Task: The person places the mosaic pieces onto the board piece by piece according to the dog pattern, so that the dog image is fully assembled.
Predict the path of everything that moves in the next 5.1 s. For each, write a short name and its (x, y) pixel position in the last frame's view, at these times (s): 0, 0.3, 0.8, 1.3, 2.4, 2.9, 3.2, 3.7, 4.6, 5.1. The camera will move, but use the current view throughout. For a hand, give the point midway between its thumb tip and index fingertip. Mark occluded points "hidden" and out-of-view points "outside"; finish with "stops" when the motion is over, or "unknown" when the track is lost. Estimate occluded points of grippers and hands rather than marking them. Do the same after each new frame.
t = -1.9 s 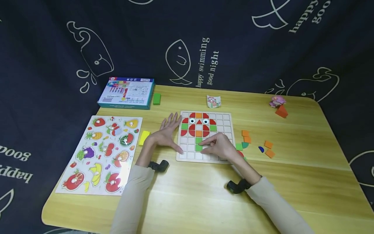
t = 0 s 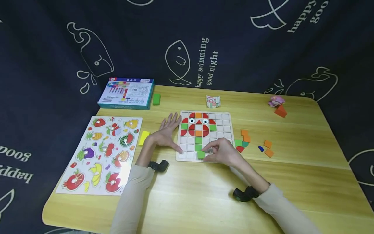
orange square tile: (245, 133) (245, 133) (245, 133) (245, 133) (245, 132) (245, 127) (226, 130) (208, 140) stops
right hand: (208, 156) (204, 156) (211, 151) (204, 156) (250, 130) (251, 127) (232, 131) (213, 141) (252, 140) (252, 140)

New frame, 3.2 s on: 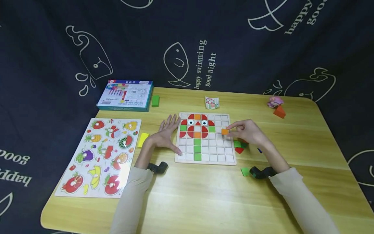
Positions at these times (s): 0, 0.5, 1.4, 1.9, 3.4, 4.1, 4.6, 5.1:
orange square tile: (225, 131) (207, 142) stops
orange square tile: (246, 140) (246, 140) (246, 139) (247, 140) (213, 143) stops
orange square tile: (267, 145) (267, 145) (267, 145) (267, 145) (267, 145) (267, 145) (265, 143) (216, 146)
right hand: (231, 132) (212, 142) (251, 141) (251, 141) (216, 143) (275, 144) (270, 144) (222, 147)

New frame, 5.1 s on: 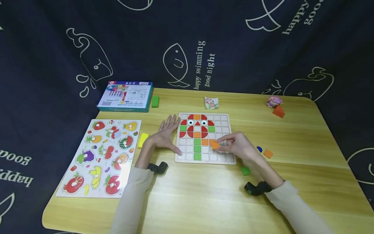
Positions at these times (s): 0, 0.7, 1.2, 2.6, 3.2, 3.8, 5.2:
orange square tile: (215, 146) (205, 149) stops
orange square tile: (268, 153) (268, 153) hidden (266, 153) (220, 148) (213, 150) (213, 149)
right hand: (222, 146) (209, 151) (242, 153) (271, 153) (228, 148) (218, 151) (246, 146)

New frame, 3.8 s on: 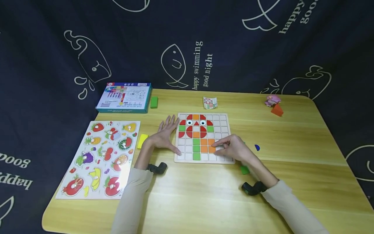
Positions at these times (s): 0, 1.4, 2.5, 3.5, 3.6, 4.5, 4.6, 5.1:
teal quarter-circle tile: hidden (242, 144) (245, 140) (220, 142) stops
right hand: (217, 151) (245, 145) (249, 140) (224, 143) (224, 143) (256, 146) (260, 147) (256, 145)

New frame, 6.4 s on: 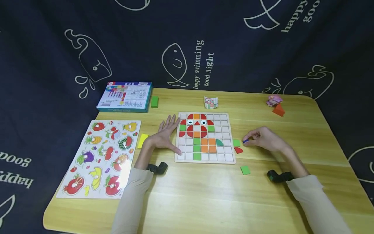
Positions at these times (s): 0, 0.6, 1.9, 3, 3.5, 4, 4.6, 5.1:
green square tile: (237, 143) hidden (241, 137) (220, 149) stops
green square tile: (245, 170) (245, 170) (245, 170) (245, 170) (245, 170) (242, 163) (246, 168) (230, 158)
blue semicircle tile: (245, 141) (228, 143) stops
right hand: (246, 143) (232, 144) (245, 138) (224, 151) (248, 168) (240, 160) (250, 169) (235, 160)

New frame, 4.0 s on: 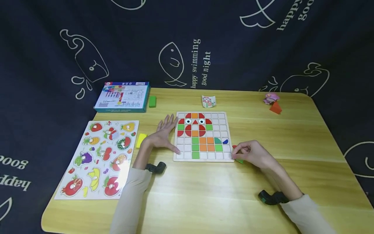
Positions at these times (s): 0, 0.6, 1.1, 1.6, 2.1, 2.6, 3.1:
green square tile: (240, 161) (244, 166) (229, 156) (220, 155) stops
red quarter-circle tile: (234, 148) (234, 148) (234, 148) (234, 148) (234, 148) (236, 148) (242, 140)
right hand: (238, 158) (248, 166) (233, 158) (224, 157) (234, 147) (239, 149) (246, 138)

